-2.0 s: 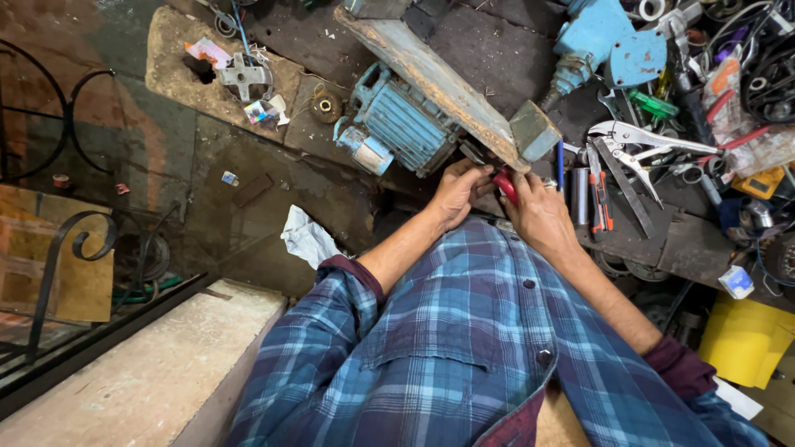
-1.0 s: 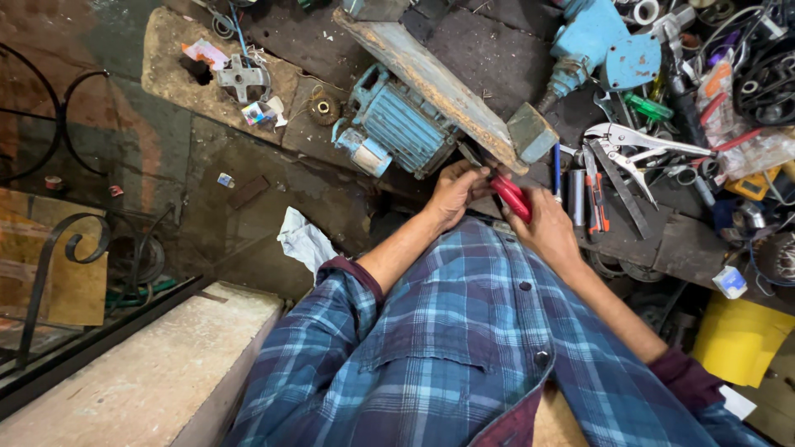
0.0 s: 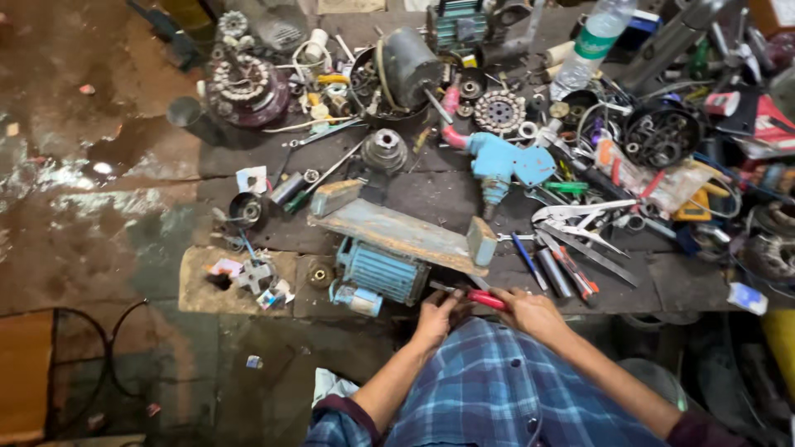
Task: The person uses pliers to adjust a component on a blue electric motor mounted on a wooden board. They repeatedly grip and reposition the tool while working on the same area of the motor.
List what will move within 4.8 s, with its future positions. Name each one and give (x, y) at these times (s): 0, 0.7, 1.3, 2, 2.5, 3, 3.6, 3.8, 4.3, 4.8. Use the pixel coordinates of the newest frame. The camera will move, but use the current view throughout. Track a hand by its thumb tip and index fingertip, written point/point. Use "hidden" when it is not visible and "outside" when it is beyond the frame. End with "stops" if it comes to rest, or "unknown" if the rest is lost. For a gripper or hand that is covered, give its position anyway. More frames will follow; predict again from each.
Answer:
red-handled pliers: (477, 296) (466, 288) (463, 288) (463, 290) (463, 285) (465, 283) (460, 280) (459, 281) (457, 283) (467, 284)
left hand: (454, 292)/(459, 288) (449, 287)/(454, 285) (447, 285)/(452, 282) (446, 288)/(454, 282) (447, 287)/(454, 281) (444, 283)/(451, 278) (441, 278)/(448, 277) (440, 279)/(448, 277) (443, 277)/(447, 275) (446, 289)/(452, 291)
right hand: (494, 314)/(487, 286) (485, 308)/(486, 277) (481, 308)/(482, 277) (486, 311)/(483, 283) (484, 309)/(484, 276) (481, 306)/(476, 274) (478, 304)/(480, 270) (473, 306)/(484, 269) (468, 303)/(480, 276) (479, 284)/(482, 312)

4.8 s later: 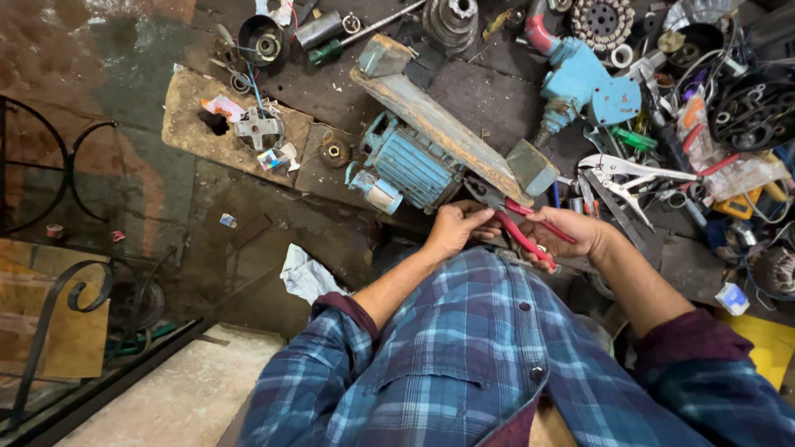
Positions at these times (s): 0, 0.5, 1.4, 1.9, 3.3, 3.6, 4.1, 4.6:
red-handled pliers: (512, 214) (502, 211) (498, 209) (507, 213) (496, 213) (499, 212) stops
left hand: (486, 213)/(490, 216) (486, 207)/(487, 203) (486, 204)/(489, 199) (490, 208)/(489, 209) (483, 201)/(490, 195) (480, 202)/(486, 193) (476, 197)/(479, 193) (482, 198)/(486, 190)
right hand: (527, 217)/(517, 247) (507, 234)/(511, 201) (503, 235)/(516, 203) (514, 224)/(512, 238) (503, 243)/(518, 226) (504, 243)/(518, 223) (510, 252)/(534, 208) (519, 240)/(532, 205)

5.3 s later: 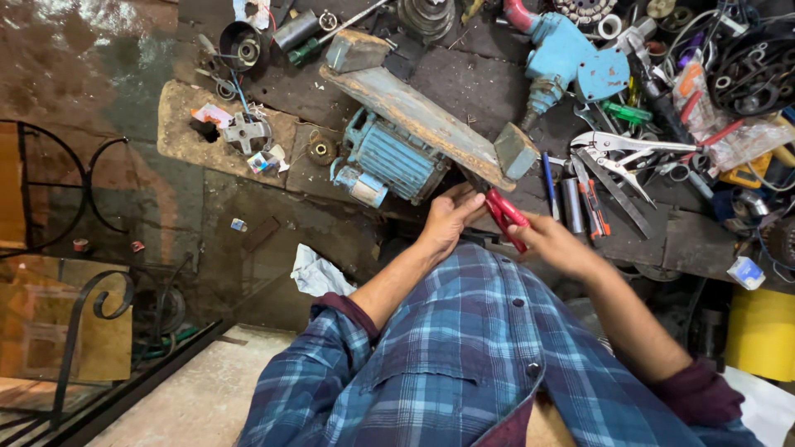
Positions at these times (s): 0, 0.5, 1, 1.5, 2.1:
right hand: (512, 230)/(503, 215) (510, 228)/(523, 191) (506, 242)/(537, 194) (534, 229)/(525, 216) (509, 236)/(513, 199)

